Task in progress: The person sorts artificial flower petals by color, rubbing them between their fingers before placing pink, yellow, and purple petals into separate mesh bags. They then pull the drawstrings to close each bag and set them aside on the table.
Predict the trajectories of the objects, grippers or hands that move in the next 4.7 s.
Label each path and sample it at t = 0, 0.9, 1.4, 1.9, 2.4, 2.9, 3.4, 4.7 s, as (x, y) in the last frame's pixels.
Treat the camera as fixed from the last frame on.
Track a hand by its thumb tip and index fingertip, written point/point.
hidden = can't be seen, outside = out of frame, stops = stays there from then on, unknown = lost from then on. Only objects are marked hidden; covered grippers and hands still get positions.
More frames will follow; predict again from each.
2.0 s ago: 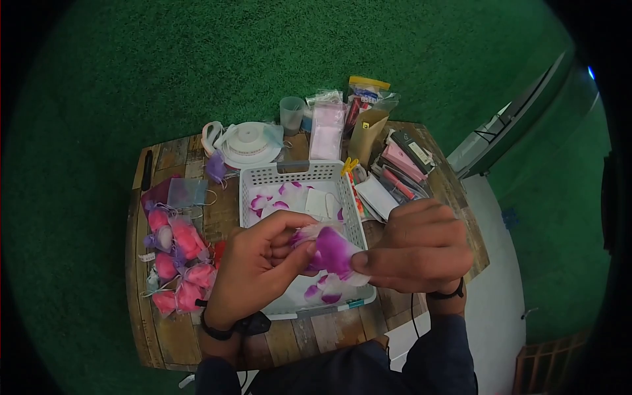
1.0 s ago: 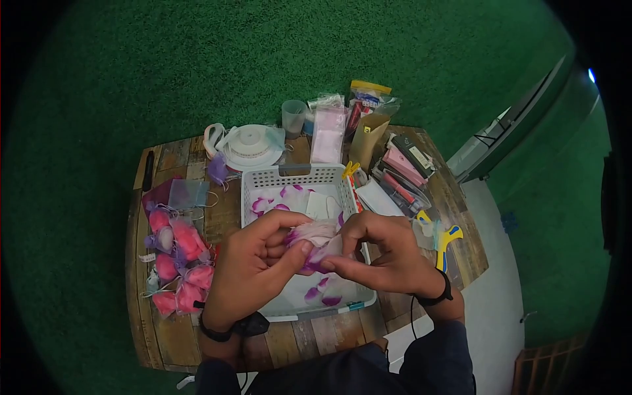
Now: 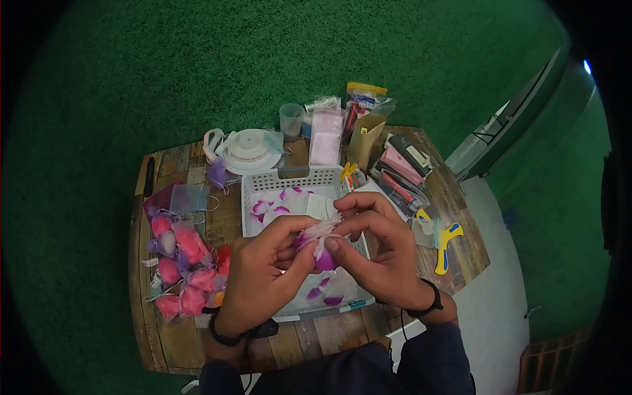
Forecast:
bunch of purple and white petals: (318, 244) (207, 207) (201, 202) (195, 200) (252, 213) (267, 233) (265, 243) (260, 211)
purple and white petal: hidden hidden hidden (258, 202) (293, 202) (273, 225) hidden hidden
left hand: (315, 245)/(315, 224) (196, 210)/(192, 192) (187, 203)/(179, 187) (182, 203)/(175, 185) (243, 212)/(243, 195) (265, 235)/(268, 222) (257, 243)/(265, 227) (258, 223)/(255, 194)
right hand: (333, 244)/(336, 231) (313, 185)/(313, 180) (264, 207)/(272, 195) (265, 201)/(273, 194) (305, 195)/(304, 186) (289, 234)/(273, 207) (283, 235)/(269, 215) (274, 207)/(288, 211)

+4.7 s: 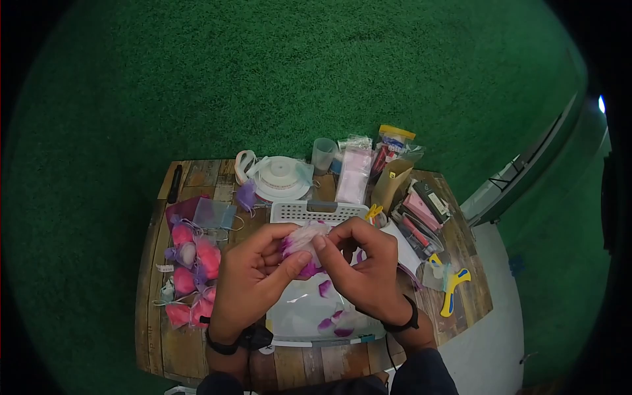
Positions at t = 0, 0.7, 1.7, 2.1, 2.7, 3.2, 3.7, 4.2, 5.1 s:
bunch of purple and white petals: (306, 245) (301, 246) (292, 246) (264, 231) (265, 227) (308, 242) (320, 254) (322, 257) (284, 238)
purple and white petal: hidden hidden hidden hidden hidden (327, 280) (329, 257) (327, 262) hidden
left hand: (305, 256)/(303, 229) (292, 244)/(295, 227) (285, 250)/(280, 226) (259, 236)/(244, 209) (260, 234)/(245, 205) (305, 248)/(298, 225) (317, 263)/(315, 235) (321, 266)/(320, 237) (278, 240)/(268, 215)
right hand: (319, 243)/(330, 248) (312, 250)/(321, 239) (298, 237)/(298, 222) (290, 221)/(295, 224) (291, 242)/(296, 239) (348, 268)/(355, 269) (341, 259)/(349, 253) (342, 259)/(346, 239) (313, 260)/(310, 248)

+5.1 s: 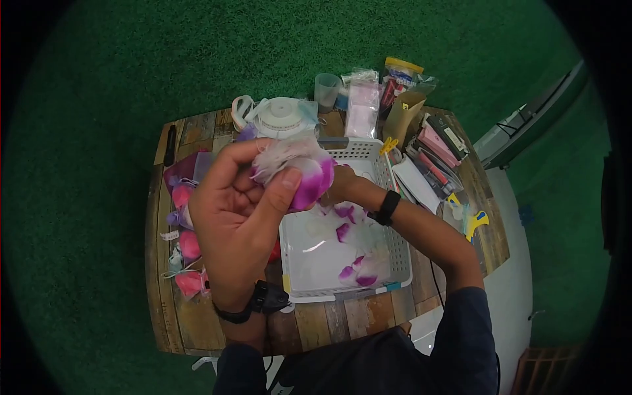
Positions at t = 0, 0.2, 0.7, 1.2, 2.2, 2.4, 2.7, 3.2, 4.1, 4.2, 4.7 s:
bunch of purple and white petals: (297, 170) (284, 167) (352, 188) (344, 173) (357, 195) (349, 185) (311, 176) (291, 174) (336, 163) (342, 163) (344, 176)
purple and white petal: hidden (320, 203) (394, 188) (349, 198) hidden hidden hidden hidden hidden hidden hidden
left hand: (290, 172)/(273, 143) (281, 167)/(267, 139) (349, 193)/(342, 164) (340, 187)/(330, 155) (364, 214)/(356, 172) (344, 197)/(336, 162) (308, 187)/(290, 148) (288, 182)/(267, 145) (336, 179)/(325, 150) (338, 185)/(328, 153) (342, 191)/(327, 156)
right hand: (327, 203)/(323, 190) (332, 201)/(330, 191) (405, 213)/(412, 209) (369, 224)/(352, 202) (385, 198)/(387, 176) (389, 186)/(391, 165) (332, 194)/(330, 188) (319, 212)/(313, 201) (368, 204)/(365, 197) (361, 201)/(358, 196) (358, 186)/(359, 191)

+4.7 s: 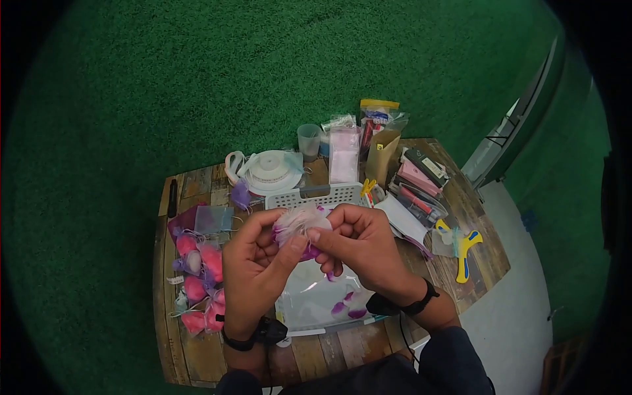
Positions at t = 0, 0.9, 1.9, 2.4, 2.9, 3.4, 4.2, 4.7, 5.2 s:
bunch of purple and white petals: (302, 227) (291, 225) (291, 216) (297, 219) (302, 225) (295, 229) (317, 229) (319, 232) (322, 231)
purple and white petal: (310, 244) (333, 235) (299, 249) (300, 245) (297, 260) (294, 274) (318, 246) hidden hidden
left hand: (298, 240)/(287, 212) (286, 231)/(279, 208) (283, 231)/(277, 208) (285, 235)/(276, 208) (303, 240)/(291, 216) (283, 226)/(280, 213) (308, 239)/(303, 223) (298, 231)/(301, 217) (298, 229)/(304, 220)
right hand: (315, 234)/(318, 237) (343, 234)/(339, 229) (321, 250)/(315, 248) (315, 238)/(318, 241) (317, 230)/(318, 235) (302, 278)/(315, 268) (328, 240)/(344, 235) (326, 242)/(338, 215) (331, 239)/(343, 221)

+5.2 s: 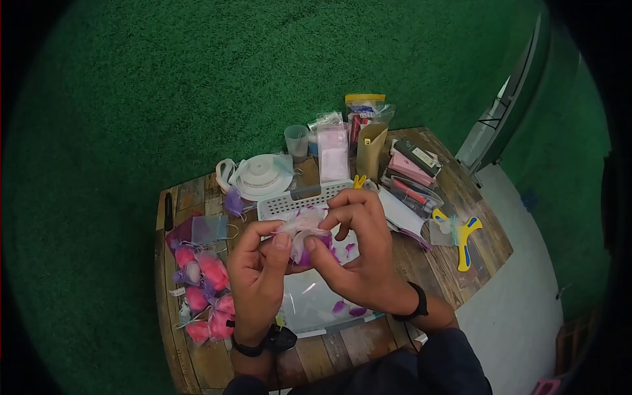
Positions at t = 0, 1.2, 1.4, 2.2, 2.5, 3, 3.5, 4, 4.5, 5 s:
bunch of purple and white petals: (305, 235) (333, 260) (346, 259) (351, 247) (357, 238) (409, 184) (413, 182) (416, 175) (369, 242) (334, 277)
blue-gray mesh drawstring bag: (209, 229) (209, 229) (209, 229) (209, 229) (209, 229) (209, 229) (218, 224) (219, 227) (268, 219) (334, 239)
left hand: (279, 236)/(287, 226) (311, 255)/(315, 241) (324, 261)/(328, 247) (337, 250)/(336, 236) (336, 244)/(334, 230) (211, 209)/(207, 204) (233, 242)/(225, 231) (220, 233)/(220, 234) (254, 219)/(252, 221) (318, 243)/(313, 239)
right hand: (315, 242)/(325, 224) (333, 267)/(329, 242) (359, 258)/(358, 240) (358, 255)/(347, 230) (359, 243)/(350, 227) (415, 195)/(416, 178) (420, 190)/(422, 174) (423, 184)/(426, 169) (385, 247)/(381, 233) (365, 275)/(348, 268)

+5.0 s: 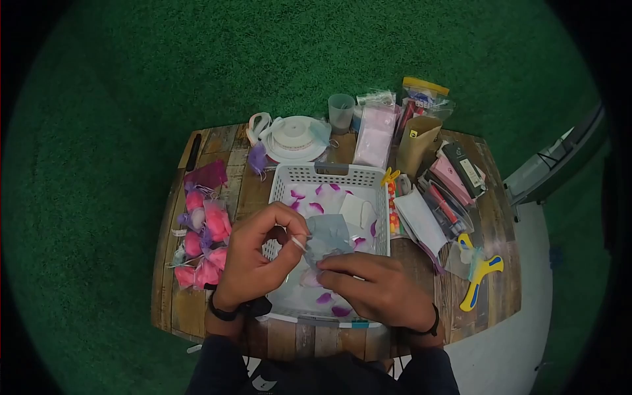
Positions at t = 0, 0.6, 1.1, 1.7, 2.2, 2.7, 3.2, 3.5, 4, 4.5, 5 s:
bunch of purple and white petals: (312, 279) (327, 279) (340, 279) (349, 286) (347, 282) (349, 277) (364, 280) (362, 282) (345, 279) (344, 290) (372, 323)
blue-gray mesh drawstring bag: (328, 238) (327, 248) (346, 245) (349, 248) (346, 245) (340, 244) (346, 248) (349, 253) (345, 246) (344, 250) (344, 267)
left hand: (303, 239)/(299, 233) (313, 264)/(310, 226) (317, 261)/(317, 249) (319, 267)/(316, 257) (309, 251)/(306, 245) (296, 247)/(294, 245) (264, 223)/(269, 232) (276, 226)/(278, 231) (315, 271)/(308, 224) (308, 260)/(319, 242) (305, 258)/(322, 244)
right hand: (347, 289)/(328, 277) (345, 289)/(330, 280) (362, 279)/(353, 268) (366, 285)/(363, 274) (369, 284)/(362, 275) (366, 280)/(366, 265) (376, 279)/(377, 266) (376, 283)/(374, 268) (367, 278)/(363, 266) (367, 285)/(359, 278) (383, 319)/(380, 310)

